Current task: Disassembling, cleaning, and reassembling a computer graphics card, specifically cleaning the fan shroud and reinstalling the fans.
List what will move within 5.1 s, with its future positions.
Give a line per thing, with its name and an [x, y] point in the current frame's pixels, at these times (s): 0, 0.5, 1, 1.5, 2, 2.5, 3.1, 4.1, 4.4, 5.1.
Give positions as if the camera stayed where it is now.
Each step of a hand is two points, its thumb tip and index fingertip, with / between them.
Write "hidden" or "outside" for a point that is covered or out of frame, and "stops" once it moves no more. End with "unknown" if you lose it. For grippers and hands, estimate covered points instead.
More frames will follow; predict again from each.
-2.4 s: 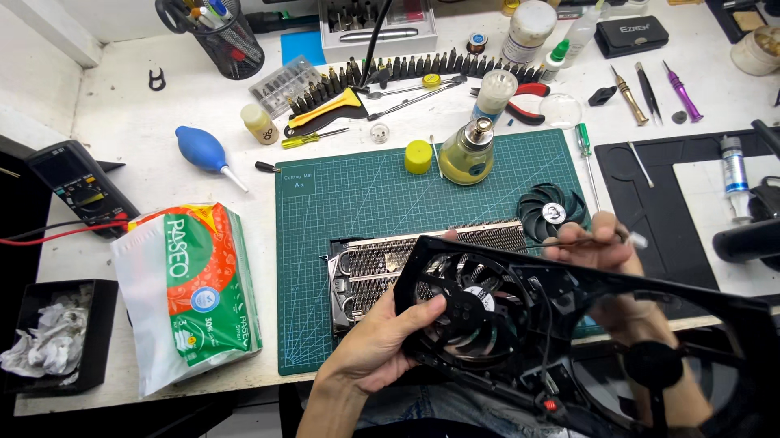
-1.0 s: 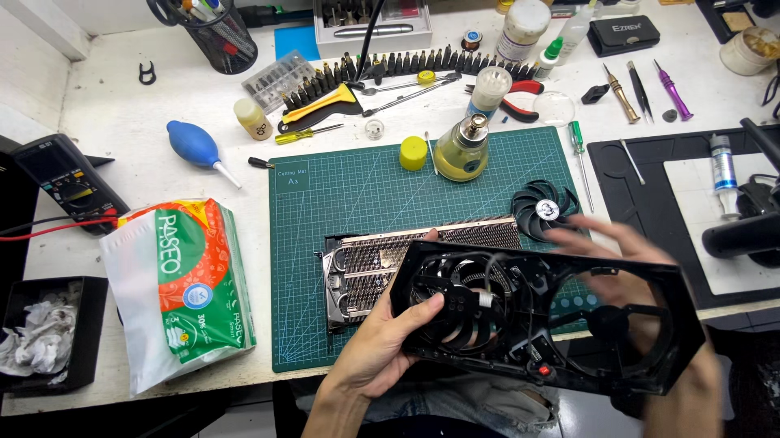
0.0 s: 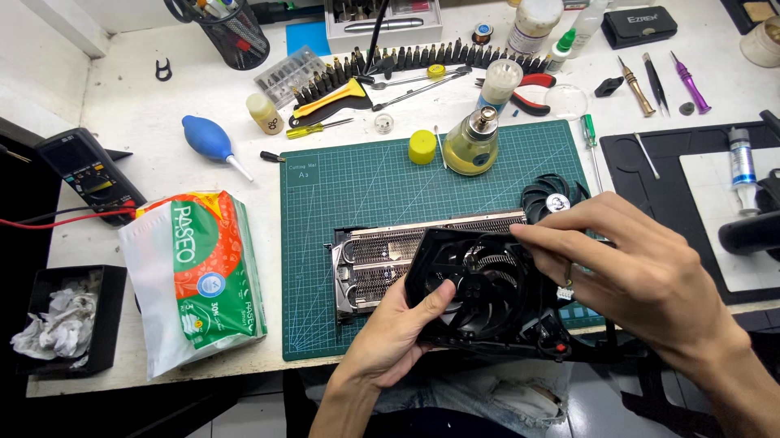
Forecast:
black graphics card fan shroud: [536, 292] [530, 282] [538, 293] [535, 300] [525, 291] [525, 293] [525, 292] [514, 275] stops
left hand: [450, 285]/[456, 261] [458, 289]/[460, 267] [467, 284]/[470, 260] [463, 288]/[464, 268] [443, 273]/[447, 240] [445, 276]/[444, 239] [453, 290]/[447, 250] [438, 280]/[442, 262] [444, 285]/[446, 265] [451, 287]/[454, 268]
right hand: [535, 250]/[515, 228] [545, 248]/[537, 236] [549, 266]/[536, 246] [522, 265]/[491, 258] [517, 265]/[485, 255] [526, 271]/[484, 255] [519, 270]/[484, 261] [503, 267]/[479, 246] [496, 294]/[500, 261] [486, 283]/[493, 265]

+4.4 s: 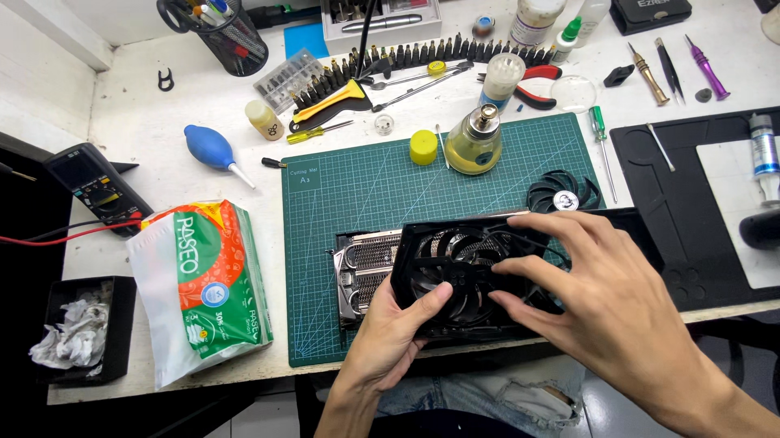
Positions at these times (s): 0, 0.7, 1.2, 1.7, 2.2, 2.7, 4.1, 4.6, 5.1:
black graphics card fan shroud: [522, 275] [521, 277] [518, 274] [518, 274] [519, 286] [524, 286] [526, 283] [527, 282] [522, 297]
left hand: [445, 288]/[448, 267] [452, 290]/[456, 270] [447, 297]/[444, 278] [448, 300]/[442, 279] [437, 284]/[439, 248] [458, 294]/[448, 250] [454, 290]/[449, 269] [459, 297]/[448, 264] [444, 297]/[440, 272]
right hand: [497, 297]/[500, 264] [487, 286]/[494, 268] [487, 292]/[490, 271] [486, 298]/[475, 253] [485, 305]/[476, 260] [496, 301]/[481, 256] [525, 263]/[525, 235] [507, 239]/[526, 239] [536, 249]/[528, 209]

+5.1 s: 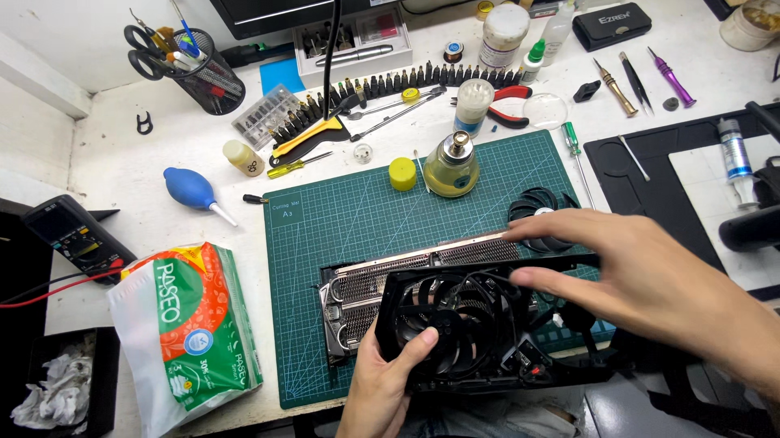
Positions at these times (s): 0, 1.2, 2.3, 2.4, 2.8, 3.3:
black graphics card fan shroud: [512, 324] [486, 354] [498, 361] [498, 359] [495, 359] [490, 359]
left hand: [433, 330]/[429, 302] [430, 320]/[429, 329] [444, 302]/[409, 324] [442, 300]/[419, 326] [452, 303]/[447, 333] [451, 304]/[440, 342]
right hand: [519, 278]/[508, 236] [438, 323]/[430, 302] [518, 313]/[486, 276] [517, 316]/[485, 278] [498, 310]/[484, 276] [467, 300]/[463, 301]

